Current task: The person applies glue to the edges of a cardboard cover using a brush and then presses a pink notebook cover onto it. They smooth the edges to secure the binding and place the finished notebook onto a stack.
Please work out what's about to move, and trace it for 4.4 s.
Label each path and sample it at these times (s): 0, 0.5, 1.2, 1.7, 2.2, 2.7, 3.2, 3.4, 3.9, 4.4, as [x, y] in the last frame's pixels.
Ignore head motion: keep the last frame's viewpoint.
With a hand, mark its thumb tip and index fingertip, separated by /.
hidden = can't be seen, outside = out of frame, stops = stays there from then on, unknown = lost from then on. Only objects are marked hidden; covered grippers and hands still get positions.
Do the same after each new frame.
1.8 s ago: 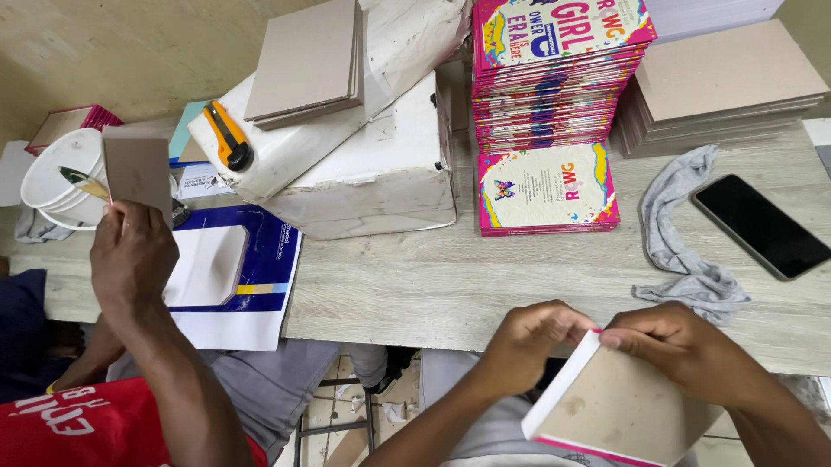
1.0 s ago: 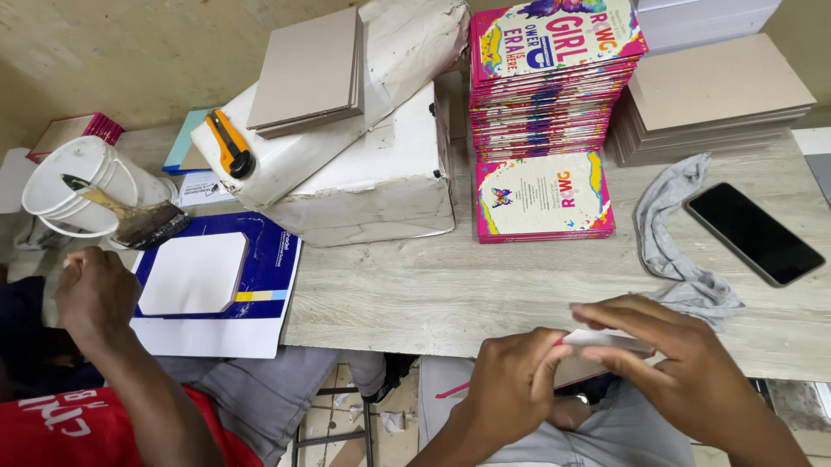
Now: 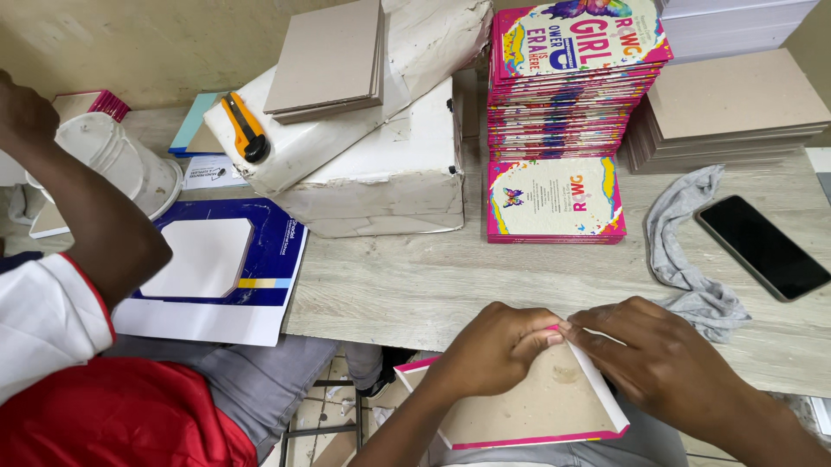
pink-edged cardboard cover: [526, 396] [537, 363] [550, 364] [547, 334] [545, 335] [503, 333] [496, 326] [497, 327] [498, 332] [502, 339]
gray cloth rag: [669, 257] [669, 257] [669, 257] [669, 257] [669, 257] [666, 245] [635, 234] [632, 222] [644, 250] [673, 257]
left hand: [561, 331]/[568, 338] [493, 287]/[489, 306] [511, 266]/[494, 283] [543, 288]/[525, 254] [553, 295]/[556, 262] [530, 310]/[549, 290] [527, 307]/[530, 300] [519, 313]/[527, 304] [521, 311]/[528, 304] [448, 360]/[439, 358]
right hand: [584, 351]/[569, 337] [650, 313]/[619, 313] [609, 293]/[619, 316] [578, 289]/[588, 269] [563, 303]/[584, 272] [634, 306]/[633, 288] [586, 338]/[580, 345] [547, 287]/[534, 289] [608, 363]/[598, 369] [615, 302]/[614, 310]

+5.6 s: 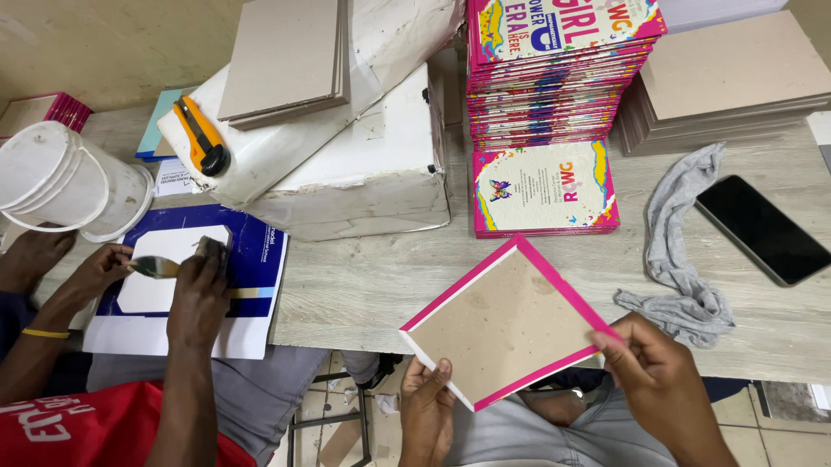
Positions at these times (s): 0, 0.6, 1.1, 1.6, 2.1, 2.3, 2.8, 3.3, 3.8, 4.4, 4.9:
pink-edged cardboard cover: [509, 323] [585, 374] [617, 413] [636, 407] [602, 418] [595, 395] [551, 414] [534, 423] [531, 426] [523, 399] [528, 335]
left hand: [448, 363]/[436, 338] [516, 374]/[505, 392] [531, 351]/[534, 358] [559, 342]/[550, 352] [497, 329]/[548, 343] [469, 346]/[509, 377] [542, 362]/[533, 380] [550, 380]/[553, 379] [531, 341]/[510, 370] [483, 326]/[463, 355] [509, 279]/[507, 268]
right hand: [596, 341]/[612, 366] [540, 349]/[524, 323] [553, 350]/[543, 357] [570, 343]/[569, 358] [611, 349]/[610, 366] [647, 329]/[644, 338] [578, 369]/[566, 351] [578, 372]/[578, 375] [564, 373]/[534, 346] [585, 369]/[596, 400] [582, 278]/[575, 276]

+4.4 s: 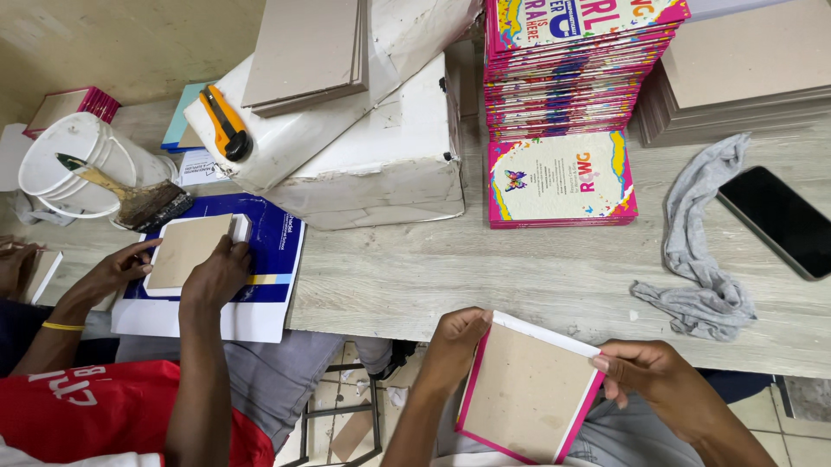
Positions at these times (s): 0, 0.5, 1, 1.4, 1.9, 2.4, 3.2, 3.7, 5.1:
pink-edged cardboard cover: [530, 387] [537, 326] [543, 322] [505, 330] [504, 333] [499, 327] [498, 329] [503, 334] [564, 302]
gray cloth rag: [684, 246] [684, 246] [684, 246] [684, 246] [651, 208] [642, 204] [620, 205] [686, 237] [686, 237]
left hand: [491, 313]/[471, 341] [518, 269]/[517, 259] [553, 286]/[540, 259] [542, 307]/[553, 273] [534, 314]/[536, 294] [506, 307]/[525, 298] [505, 307]/[522, 301] [495, 295]/[506, 278] [594, 294]/[575, 306]
right hand: [593, 360]/[603, 390] [593, 271]/[586, 270] [560, 290]/[577, 255] [551, 333]/[569, 303] [528, 267]/[522, 264] [541, 276]/[545, 278] [547, 290]/[552, 296] [630, 334]/[664, 302] [627, 332]/[610, 341]

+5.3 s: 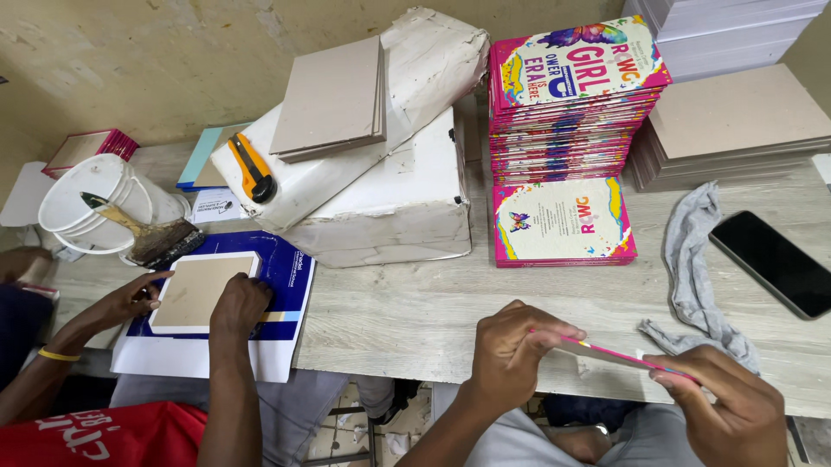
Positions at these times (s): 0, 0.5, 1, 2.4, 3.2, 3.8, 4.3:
pink-edged cardboard cover: [604, 355] [598, 360] [597, 342] [555, 222] stops
left hand: [550, 329]/[576, 335] [530, 333]/[555, 336] [533, 332]/[539, 287] [529, 262]/[492, 232] stops
right hand: [658, 367]/[650, 363] [655, 374]/[624, 361] [659, 349]/[645, 351] [587, 219]/[613, 200] [589, 269]/[629, 228] [605, 261]/[641, 234] [602, 265]/[632, 238]

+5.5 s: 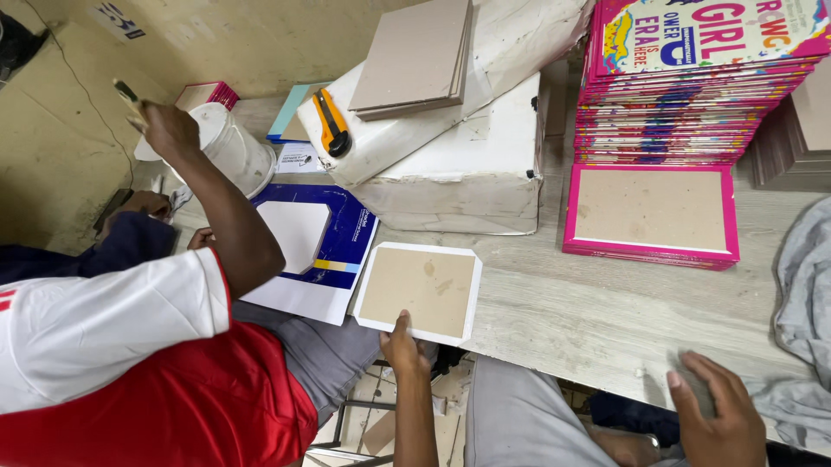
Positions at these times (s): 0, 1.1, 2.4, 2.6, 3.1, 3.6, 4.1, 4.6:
pink-edged cardboard cover: [418, 292] [604, 391] [629, 298] [631, 281] [638, 247] [606, 221] [603, 212] [607, 261]
gray cloth rag: [805, 311] [805, 311] [805, 311] [805, 311] [805, 311] [758, 235] [765, 232] [765, 233]
left hand: [406, 312]/[392, 312] [543, 322]/[567, 299] [621, 333]/[637, 295] [620, 320]/[651, 305] [652, 352]/[647, 309] [647, 353]/[635, 319] [649, 352]/[639, 306] [647, 354]/[613, 292]
right hand: [683, 371]/[690, 352] [664, 356]/[659, 360] [656, 352]/[686, 325] [659, 352]/[679, 339] [807, 406]/[801, 386] [700, 346]/[679, 346] [739, 356]/[721, 365] [654, 340]/[654, 342]

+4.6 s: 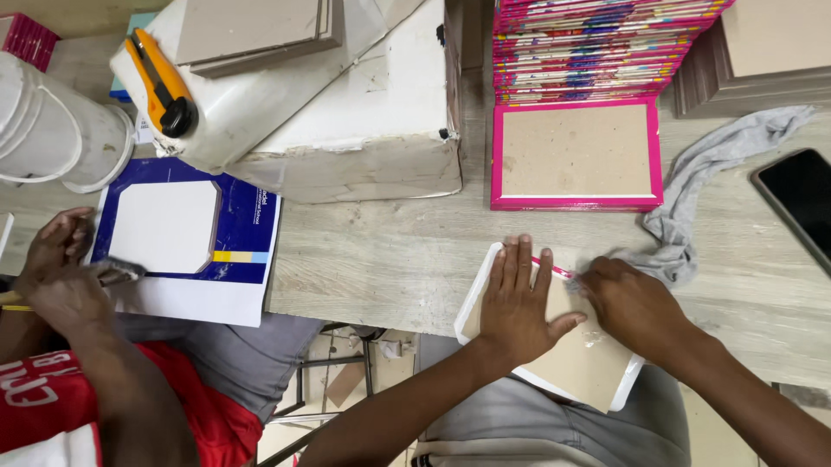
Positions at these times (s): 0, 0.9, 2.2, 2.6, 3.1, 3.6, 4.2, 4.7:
pink-edged cardboard cover: [556, 327] [555, 333] [550, 334] [533, 337] [525, 331] [552, 323] [547, 299] [543, 320]
gray cloth rag: [695, 182] [684, 188] [729, 227] stops
left hand: [585, 320]/[548, 255] [567, 312]/[527, 280] [503, 367]/[497, 372] [494, 359]/[489, 343] [486, 313]/[490, 317] [496, 287]/[499, 279] [495, 244]/[496, 230] [531, 295]/[560, 263]
right hand: [588, 297]/[588, 297] [595, 288]/[585, 294] [580, 274]/[572, 256] [529, 307]/[517, 258] [566, 314]/[604, 247] [600, 303]/[607, 285] [602, 278]/[608, 261] [629, 295]/[634, 279]

